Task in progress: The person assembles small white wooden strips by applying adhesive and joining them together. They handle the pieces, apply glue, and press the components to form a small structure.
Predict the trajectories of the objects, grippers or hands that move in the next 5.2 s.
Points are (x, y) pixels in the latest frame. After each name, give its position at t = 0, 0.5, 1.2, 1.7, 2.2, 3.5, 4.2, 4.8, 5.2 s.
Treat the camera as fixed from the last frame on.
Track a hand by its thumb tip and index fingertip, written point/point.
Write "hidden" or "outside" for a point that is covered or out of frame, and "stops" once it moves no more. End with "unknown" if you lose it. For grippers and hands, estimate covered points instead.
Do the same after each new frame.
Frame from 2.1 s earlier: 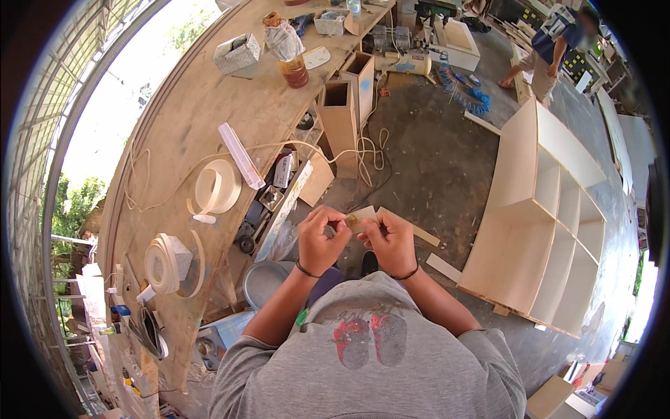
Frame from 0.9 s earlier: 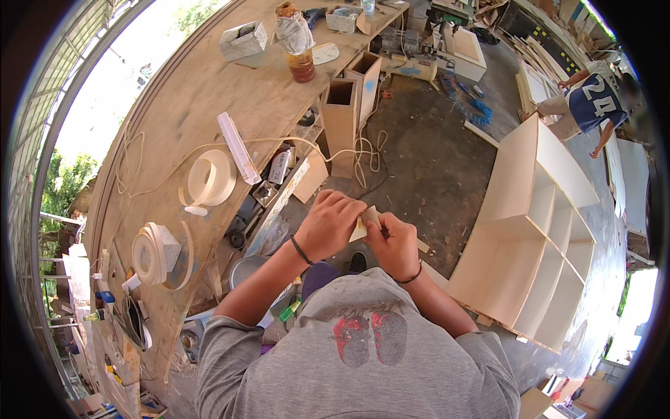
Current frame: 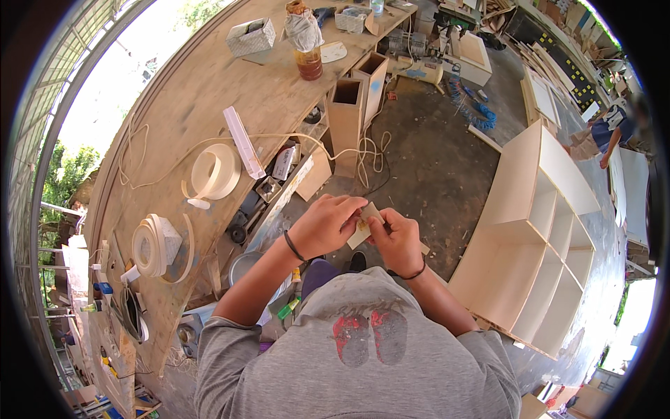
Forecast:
small beige-backed sandpaper piece: (364, 225) (364, 230) (365, 231) (365, 220) (359, 221) (366, 214) (358, 213) stops
left hand: (354, 222)/(365, 203) (353, 225)/(354, 216) (354, 226)/(350, 219) (350, 218)/(348, 211) (347, 224)/(350, 220) (351, 215)/(356, 213) (330, 191)/(342, 202) (355, 211)/(351, 209) (348, 212)/(348, 209)
right hand: (371, 220)/(372, 224) (371, 224)/(373, 230) (370, 227)/(373, 231) (361, 231)/(360, 231) (359, 237)/(362, 233) (362, 225)/(358, 223) (351, 230)/(349, 223) (362, 231)/(370, 232) (362, 228)/(370, 228)

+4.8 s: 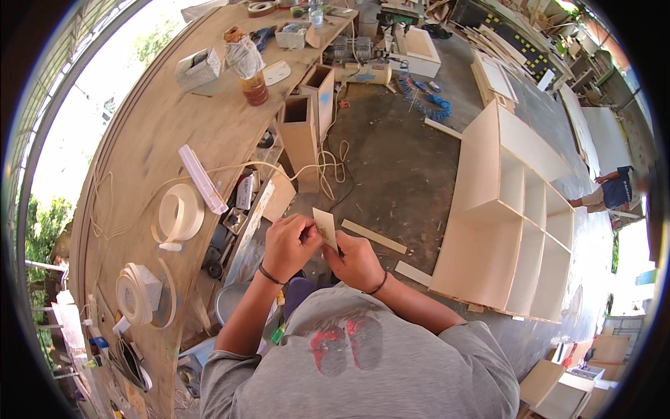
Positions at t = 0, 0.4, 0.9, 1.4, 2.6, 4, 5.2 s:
small beige-backed sandpaper piece: (326, 228) (322, 229) (281, 224) (241, 199) hidden hidden (184, 167)
white wooden strip assembly: (202, 180) (202, 180) (202, 180) (197, 171) (147, 192) (130, 218) (137, 221)
left hand: (314, 232)/(310, 230) (308, 234)/(308, 231) (268, 230)/(264, 228) (226, 196)/(201, 183) (160, 238)/(162, 210) (168, 252)/(138, 246) (182, 256)/(152, 248)
right hand: (326, 250)/(334, 249) (325, 247)/(332, 245) (286, 240)/(296, 239) (241, 213)/(247, 212) (194, 167)/(196, 155) (165, 230)/(161, 230) (165, 245)/(158, 242)

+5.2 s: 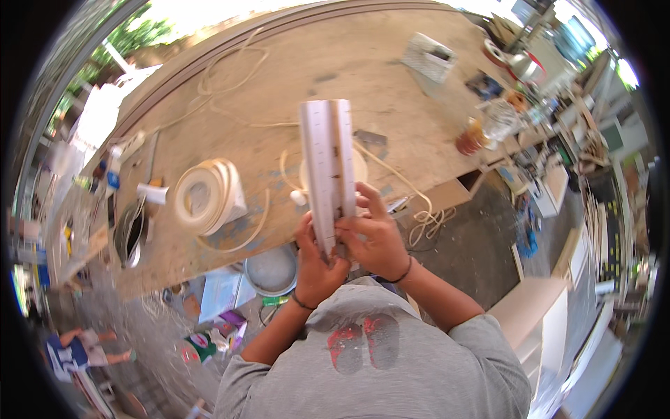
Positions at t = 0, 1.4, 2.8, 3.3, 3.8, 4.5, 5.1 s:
white wooden strip assembly: (330, 176) (371, 198) (331, 198) (288, 256) (249, 362) outside outside
left hand: (345, 252)/(312, 211) (366, 265)/(356, 223) (350, 261)/(313, 231) (333, 297)/(291, 291) (305, 371)/(275, 379) outside outside
right hand: (342, 232)/(338, 223) (372, 254)/(369, 248) (346, 249)/(346, 246) (325, 293)/(321, 289) (295, 373)/(294, 369) outside outside

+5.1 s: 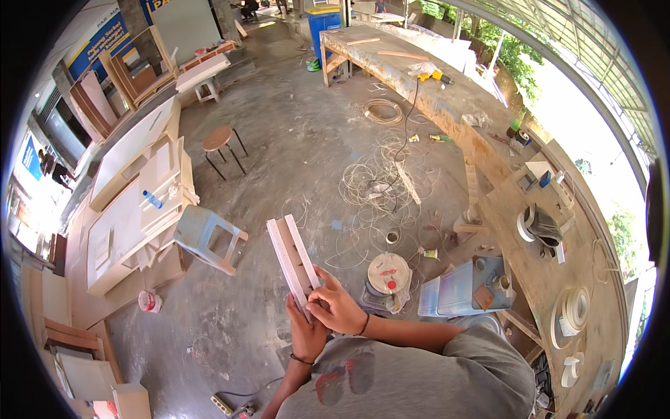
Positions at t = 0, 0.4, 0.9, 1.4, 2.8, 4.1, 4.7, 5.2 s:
white wooden strip assembly: (295, 266) (312, 183) (333, 125) (380, 119) (379, 115) (396, 383) (493, 400) outside
red utility knife: (498, 138) (498, 138) (498, 138) (498, 138) (417, 169) (322, 394) outside outside
left hand: (319, 310)/(291, 293) (314, 223)/(298, 202) (324, 150)/(319, 137) (373, 126)/(368, 123) (359, 110)/(367, 122) (368, 371)/(392, 365) (480, 399)/(485, 390) outside/(518, 413)
right hand: (312, 307)/(314, 303) (308, 215)/(310, 213) (320, 144)/(324, 147) (401, 124)/(402, 122) (419, 168)/(427, 172) (320, 392)/(331, 394) outside outside

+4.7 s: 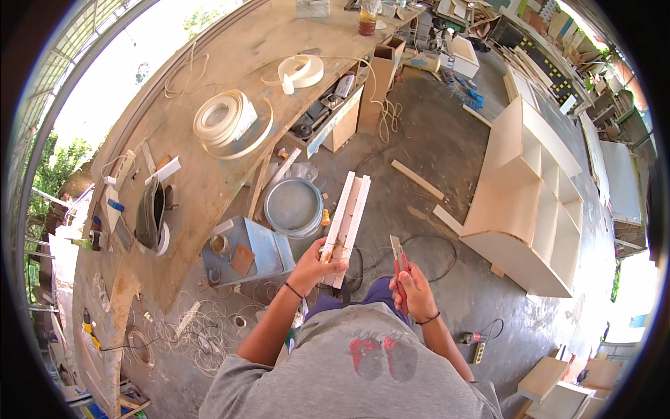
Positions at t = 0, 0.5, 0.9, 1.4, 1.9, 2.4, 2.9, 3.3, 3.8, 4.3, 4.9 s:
white wooden strip assembly: (347, 228) (377, 129) (365, 63) (352, 51) stops
red utility knife: (401, 267) (426, 145) (410, 78) (385, 46) (370, 47) (367, 54) (366, 57) stops
left hand: (347, 266)/(337, 242) (381, 150)/(363, 141) (369, 74)/(354, 74) (353, 61)/(339, 57) (353, 63)/(337, 56) (355, 62)/(341, 55) (354, 63)/(340, 56) stops
right hand: (403, 272)/(396, 267) (426, 158)/(421, 148) (414, 90)/(408, 85) (385, 52)/(384, 52) (371, 52)/(370, 50) (370, 61)/(369, 58) (368, 64)/(368, 61) stops

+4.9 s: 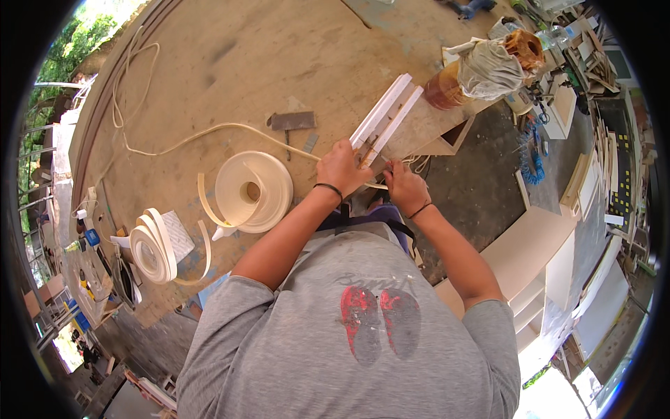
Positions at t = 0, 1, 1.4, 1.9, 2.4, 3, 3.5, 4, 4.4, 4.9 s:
white wooden strip assembly: (381, 125) (382, 129) (390, 124) (364, 103) (376, 106) (352, 109) (386, 141) (381, 146) stops
red utility knife: (388, 166) (396, 168) (397, 173) (425, 189) (435, 188) (440, 195) (440, 192) (420, 179) (416, 178) (412, 179)
left hand: (366, 169)/(348, 151) (366, 173)/(351, 153) (368, 172)/(354, 145) (364, 155)/(337, 128) (363, 138)/(356, 106) (343, 105)/(369, 100) (388, 163)/(386, 127) (379, 172)/(373, 138) (377, 167)/(371, 144) (375, 167)/(370, 143)
right hand: (385, 174)/(391, 163) (391, 175)/(396, 164) (396, 188)/(405, 177) (418, 196)/(424, 186) (430, 196)/(435, 189) (433, 205)/(432, 201) (434, 201)/(434, 194) (418, 188)/(418, 184) (415, 186)/(415, 183) (412, 187)/(414, 182)

